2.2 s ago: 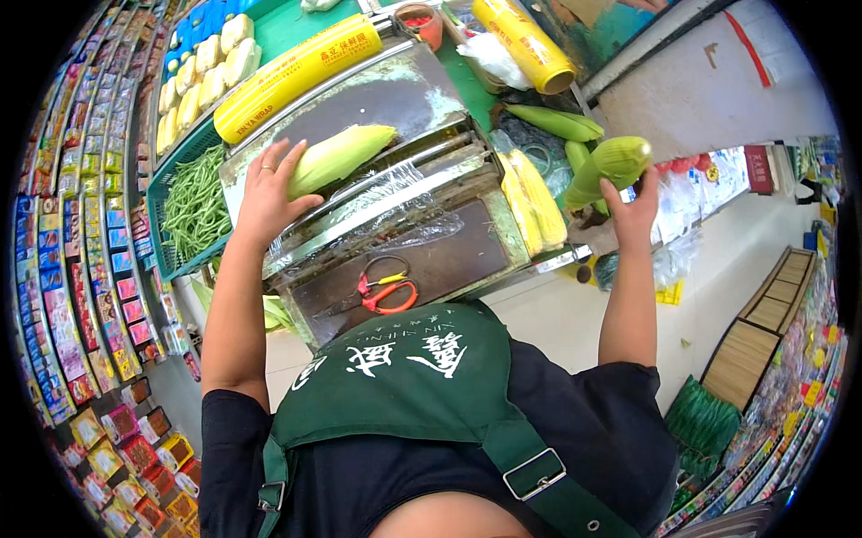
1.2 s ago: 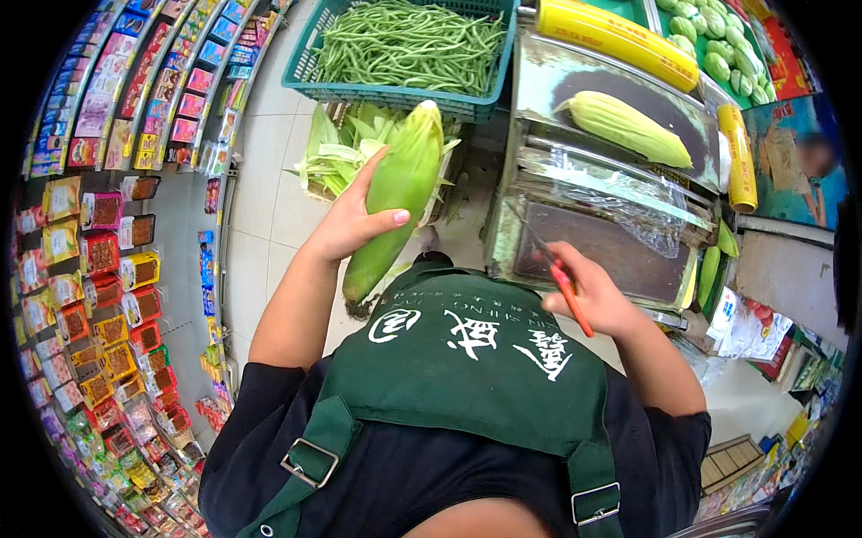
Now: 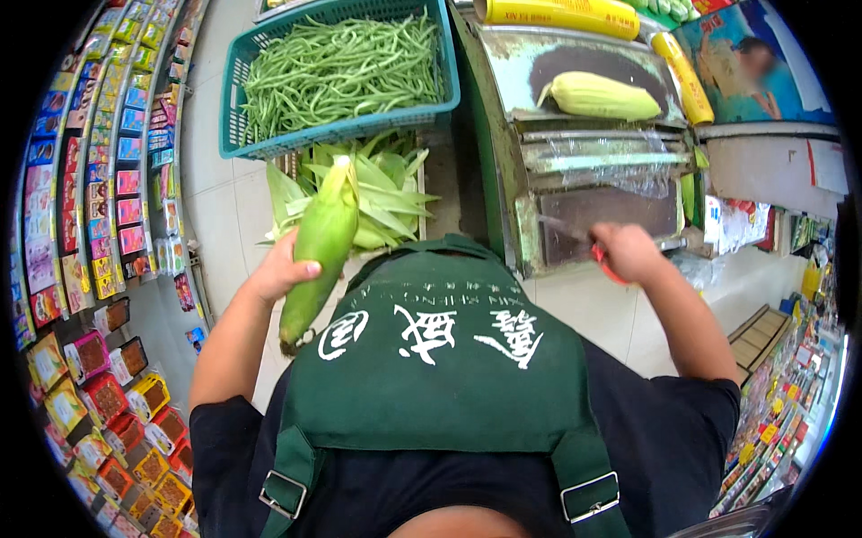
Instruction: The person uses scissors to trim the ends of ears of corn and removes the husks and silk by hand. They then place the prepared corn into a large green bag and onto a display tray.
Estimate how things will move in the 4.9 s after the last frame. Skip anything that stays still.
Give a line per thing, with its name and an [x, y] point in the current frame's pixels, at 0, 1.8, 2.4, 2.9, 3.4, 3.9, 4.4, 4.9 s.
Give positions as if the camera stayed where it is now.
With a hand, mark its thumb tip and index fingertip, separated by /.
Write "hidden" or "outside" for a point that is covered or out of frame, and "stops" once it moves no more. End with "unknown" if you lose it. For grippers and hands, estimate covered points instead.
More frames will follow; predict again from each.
red-handled scissors: [594, 247] [576, 211] stops
ear of corn: [322, 252] [357, 242] [294, 188] [359, 170] [456, 155] [568, 131] [414, 175] [437, 197]
left hand: [326, 270]/[342, 227] [357, 273]/[366, 210] [275, 219]/[291, 202] [278, 209]/[282, 202] [275, 201]/[271, 192] [319, 217]/[314, 219] [412, 236]/[397, 149] [408, 233]/[430, 163]
right hand: [589, 252]/[588, 233] [373, 163]/[367, 161] [317, 220]/[324, 181] [350, 138]/[355, 126] [478, 118]/[462, 117] [592, 101]/[590, 87] [448, 168]/[444, 141] [478, 161]/[490, 171]

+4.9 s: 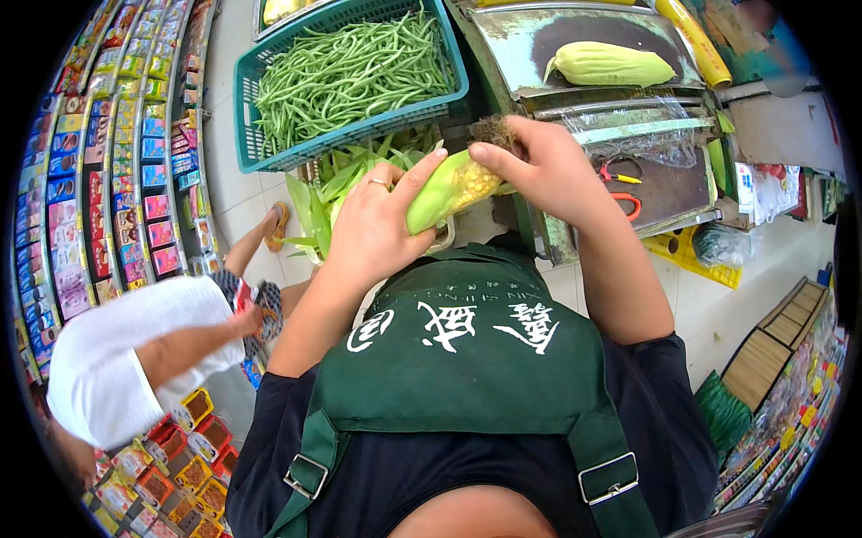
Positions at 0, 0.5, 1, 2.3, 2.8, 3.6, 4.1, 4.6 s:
ear of corn: [448, 187] [430, 210] [328, 219] [261, 199] [242, 195] [278, 211] [308, 189] [294, 226]
left hand: [425, 227]/[437, 152] [440, 268]/[420, 179] [298, 213]/[335, 192] [240, 182]/[263, 167] [182, 200]/[211, 168] [255, 228]/[285, 196] [351, 218]/[310, 173] [261, 223]/[296, 186]
right hand: [486, 145]/[501, 155] [472, 127]/[455, 161] [439, 104]/[455, 114] [316, 192]/[355, 210] [339, 238]/[342, 200] [358, 232]/[344, 182] [249, 120]/[256, 154] [304, 131]/[337, 189]

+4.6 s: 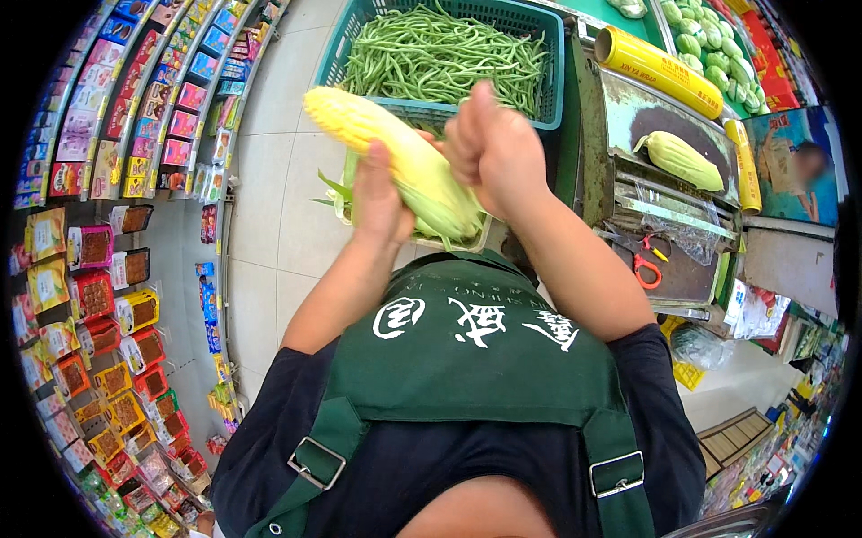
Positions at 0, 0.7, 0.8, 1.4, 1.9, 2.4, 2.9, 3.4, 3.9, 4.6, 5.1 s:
ear of corn: [397, 161] [413, 159] [418, 159] [440, 183] [446, 182] [412, 141] [374, 150] [381, 122] [384, 136] [438, 139] [361, 130]
left hand: [375, 140]/[411, 128] [442, 181]/[421, 118] [443, 180]/[429, 123] [461, 201]/[454, 145] [471, 198]/[462, 145] [439, 181]/[428, 118] [325, 112]/[365, 110] [409, 126]/[397, 110] [397, 174]/[376, 126] [458, 182]/[427, 132] [362, 142]/[370, 105]
right hand: [482, 85]/[483, 148] [450, 168]/[452, 157] [454, 182]/[457, 166] [469, 166]/[477, 152] [468, 182]/[488, 164] [522, 131]/[513, 130] [489, 236]/[501, 237] [423, 203]/[443, 207] [434, 200]/[443, 150] [488, 140]/[475, 172] [647, 266]/[638, 229]

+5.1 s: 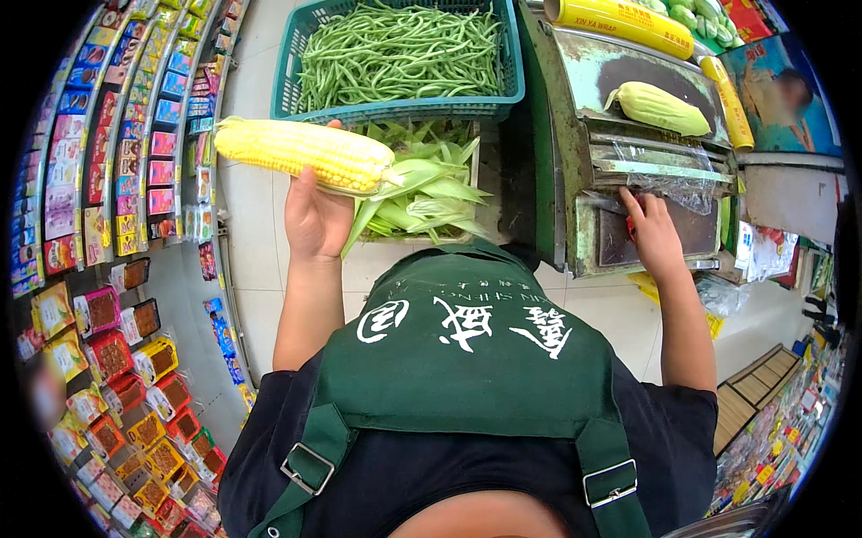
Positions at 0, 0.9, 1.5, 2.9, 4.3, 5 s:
red-handled scissors: [630, 225] [455, 205] [436, 212] [618, 202] [632, 239] [520, 207]
ear of corn: [307, 153] [322, 185] [338, 206] [665, 81] stops
ear of corn: hidden [731, 225] [731, 225] [727, 208] [676, 238] [475, 201]
left hand: [307, 167]/[312, 125] [338, 192]/[314, 157] [345, 204]/[332, 192] [651, 74]/[656, 60] [586, 228]/[560, 167] [450, 234]/[423, 185]
right hand: [642, 226]/[625, 188] [445, 183]/[433, 211] [411, 216]/[435, 221] [709, 227]/[716, 225] [631, 254]/[622, 222] [488, 202]/[500, 226]

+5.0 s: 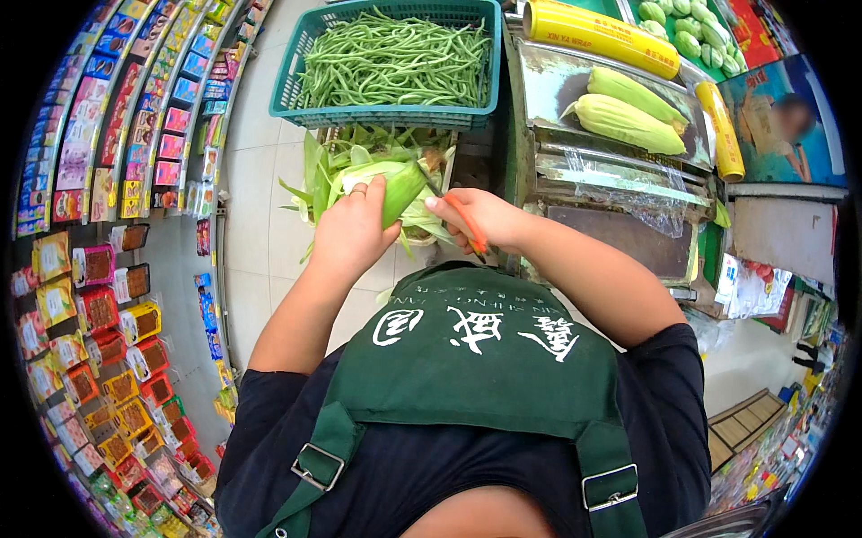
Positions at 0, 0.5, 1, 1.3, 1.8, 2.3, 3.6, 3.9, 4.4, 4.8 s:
red-handled scissors: [451, 206] [508, 225] [441, 180] [419, 194] [406, 188] [415, 172] hidden [581, 242] stops
ear of corn: [388, 191] [339, 175] [336, 173] [315, 188] [304, 213] [317, 257] [352, 199] [334, 184] [303, 185] [316, 194]
left hand: [395, 228]/[376, 182] [352, 189]/[332, 154] [360, 208]/[304, 170] [304, 200]/[294, 191] [294, 191]/[317, 162] [296, 238]/[322, 224] [336, 187]/[393, 163] [388, 206]/[351, 163] [383, 202]/[364, 156] [320, 174]/[375, 137]
right hand: [423, 200]/[443, 225] [494, 243]/[509, 246] [431, 157]/[428, 204] [408, 205]/[432, 209] [388, 194]/[409, 212] [405, 188]/[434, 163] [455, 161]/[439, 139] [377, 152]/[393, 162] [360, 144]/[375, 173] [353, 146]/[353, 168]

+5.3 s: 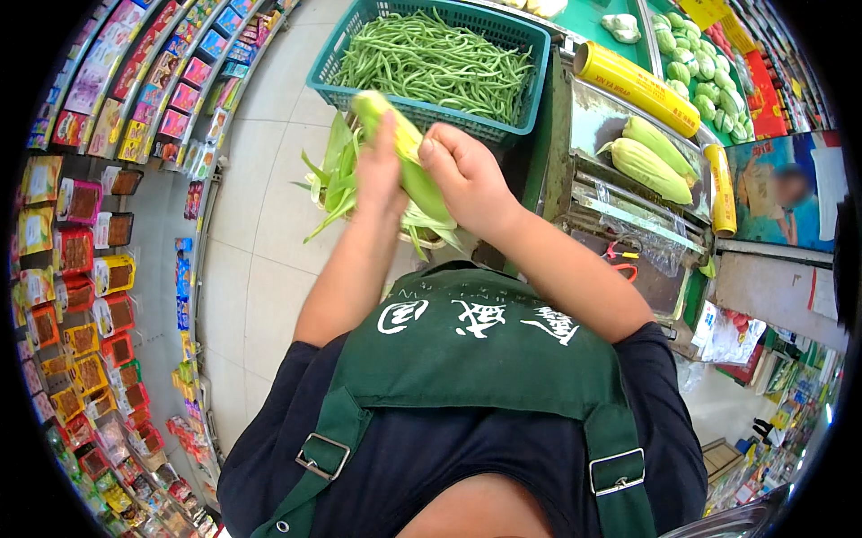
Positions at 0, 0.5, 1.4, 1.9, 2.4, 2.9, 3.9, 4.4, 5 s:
ear of corn: [403, 155] [293, 164] [375, 132] [255, 106] [329, 118] [348, 133] [464, 125] [532, 147] [675, 159]
left hand: [369, 116]/[396, 117] [253, 140]/[275, 136] [391, 117]/[390, 108] [260, 84]/[258, 77] [283, 103]/[303, 106] [305, 109]/[336, 100] [433, 167]/[424, 141] [443, 149]/[432, 102] [660, 153]/[659, 128]
right hand: [420, 159]/[432, 174] [468, 185]/[478, 203] [470, 42]/[457, 92] [405, 138]/[411, 172] [391, 213]/[403, 214] [374, 135]/[380, 102] [493, 109]/[451, 106] [555, 142]/[527, 126] [656, 245]/[641, 225]

